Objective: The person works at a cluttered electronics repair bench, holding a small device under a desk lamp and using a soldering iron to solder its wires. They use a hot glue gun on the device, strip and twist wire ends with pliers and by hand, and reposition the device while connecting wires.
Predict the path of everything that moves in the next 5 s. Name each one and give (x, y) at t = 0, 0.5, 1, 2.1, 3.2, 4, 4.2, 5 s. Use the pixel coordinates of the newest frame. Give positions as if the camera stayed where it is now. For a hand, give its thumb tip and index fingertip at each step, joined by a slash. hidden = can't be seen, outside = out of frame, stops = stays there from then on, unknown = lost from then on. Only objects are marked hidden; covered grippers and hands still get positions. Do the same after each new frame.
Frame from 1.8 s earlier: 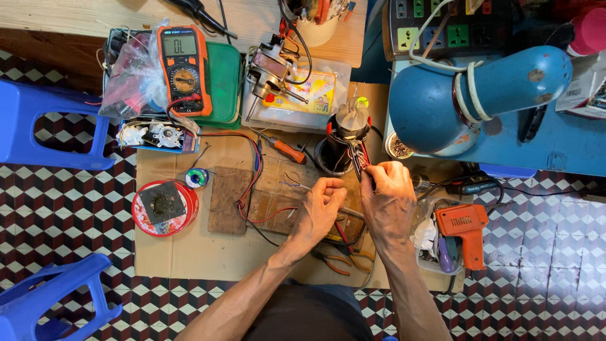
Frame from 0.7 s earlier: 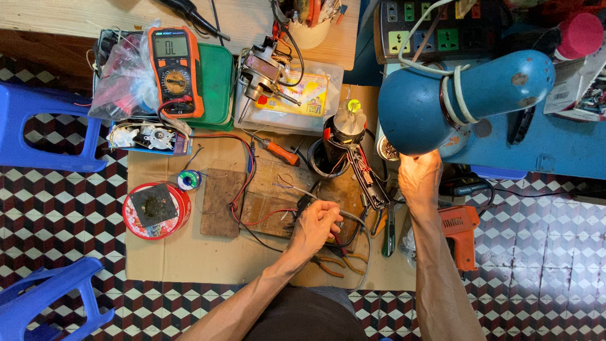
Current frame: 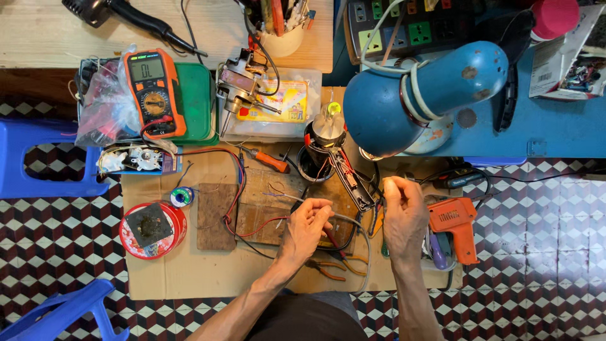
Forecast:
left hand: (326, 209)/(329, 204) (330, 194)/(333, 190) (332, 193)/(332, 187) (341, 180)/(337, 171) (348, 169)/(339, 163) (343, 173)/(338, 157) (344, 173)/(336, 153) (341, 174)/(327, 156)
right hand: (390, 184)/(388, 182) (363, 193)/(368, 183) (352, 190)/(361, 183) (367, 174)/(370, 170) (372, 169)/(383, 153) (372, 170)/(374, 164) (370, 170)/(372, 165) (369, 178)/(369, 172)

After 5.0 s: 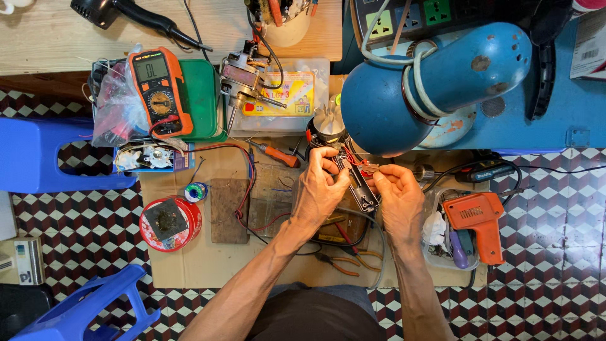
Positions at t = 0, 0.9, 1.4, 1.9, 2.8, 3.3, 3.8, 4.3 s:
orange soldering gun: (477, 216) (477, 216) (477, 214) (505, 247) (506, 310) (470, 262) (440, 234) (431, 223)
small silver metal tube: hidden hidden hidden hidden hidden (342, 236) (349, 205) (351, 200)
left hand: (348, 171)/(333, 153) (333, 174)/(323, 164) (321, 199)/(319, 193) (351, 228)/(348, 224) (380, 198)/(369, 193) (342, 244)/(341, 230) (355, 210)/(346, 199) (356, 204)/(349, 195)
right hand: (379, 175)/(380, 168) (492, 250)/(527, 248) (469, 239)/(506, 218) (491, 260)/(537, 242) (467, 261)/(500, 229) (429, 249)/(446, 215) (404, 236)/(409, 206) (396, 224)/(400, 200)

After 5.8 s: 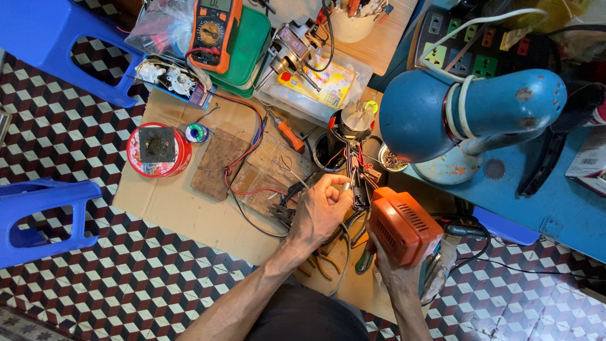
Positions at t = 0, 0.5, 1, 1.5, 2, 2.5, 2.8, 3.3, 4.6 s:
orange soldering gun: (404, 227) (404, 228) (405, 228) (405, 227) (405, 227) (405, 227) (406, 227) (406, 228) (428, 277)
right hand: (367, 227)/(386, 202) (367, 228)/(386, 204) (367, 227)/(384, 203) (367, 228)/(385, 204) (368, 227)/(385, 203) (366, 228)/(384, 205) (368, 229)/(387, 205) (369, 229)/(390, 207) (403, 260)/(417, 251)

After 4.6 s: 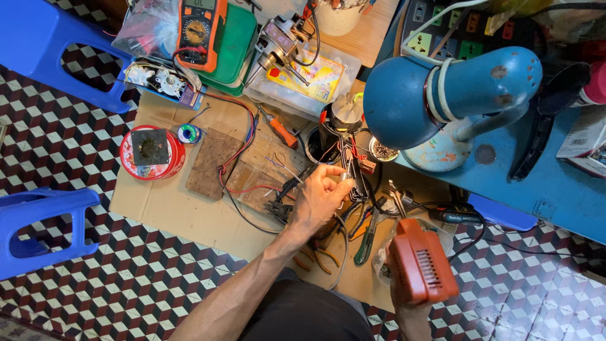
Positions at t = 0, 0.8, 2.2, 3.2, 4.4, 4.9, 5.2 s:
orange soldering gun: (421, 263) (419, 271) (435, 248) stops
small silver metal tube: (345, 176) (341, 175) (341, 175) (345, 178) (344, 180) (350, 188) (352, 185)
right hand: (397, 249)/(410, 239) (424, 293)/(447, 280) (419, 264)/(446, 270) (363, 196)/(364, 184) (362, 195)/(365, 184) (359, 196)/(366, 186) (345, 198)/(355, 185)

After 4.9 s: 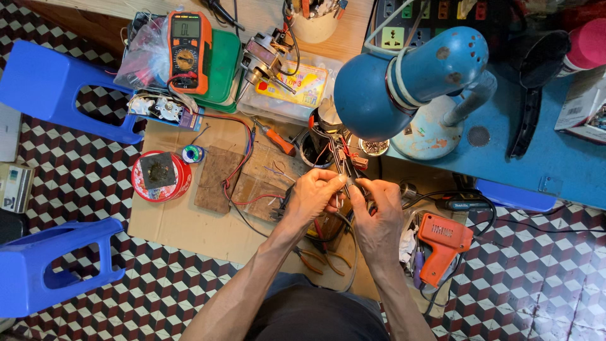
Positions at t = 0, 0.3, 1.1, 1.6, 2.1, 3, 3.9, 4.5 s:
small silver metal tube: (345, 186) (344, 183) (352, 182) (359, 180) (363, 178) (353, 178) hidden hidden
left hand: (341, 177)/(337, 179) (339, 170)/(340, 178) (346, 158)/(346, 152) (339, 156)/(341, 154) (340, 158)/(342, 154) (341, 158)/(342, 152) stops
right hand: (350, 192)/(357, 182) (338, 196)/(348, 182) (348, 194)/(355, 180) (356, 183)/(361, 176) (361, 181)/(365, 176) (355, 181)/(360, 174) (356, 177)/(356, 192) (375, 184)/(373, 189)

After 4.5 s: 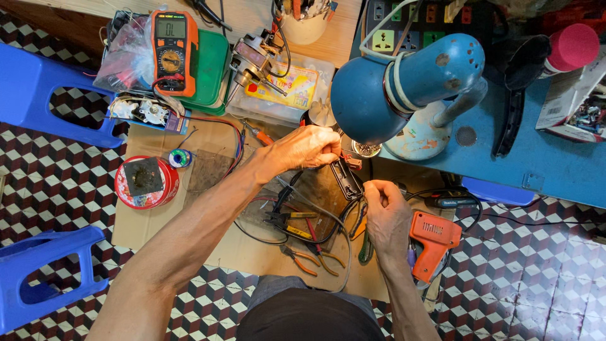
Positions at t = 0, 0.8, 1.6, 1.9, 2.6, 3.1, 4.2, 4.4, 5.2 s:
gray power cable: (341, 225) (341, 225) (341, 225) (341, 225) (327, 217) (300, 205) (343, 240) (349, 242) (373, 216)
left hand: (333, 157)/(331, 153) (332, 159)/(337, 155) (331, 153)/(326, 149) (270, 173)/(272, 177) (257, 235)/(258, 226) (274, 209)/(275, 201) (324, 198)/(340, 197) (330, 198)/(345, 198) (319, 196)/(327, 192)
right hand: (369, 186)/(367, 191) (344, 169)/(346, 161) (364, 183)/(359, 179) (377, 197)/(375, 190) (338, 230)/(340, 223) (312, 219)/(311, 210) (350, 264)/(340, 261) (357, 268)/(356, 258) (373, 224)/(374, 215)

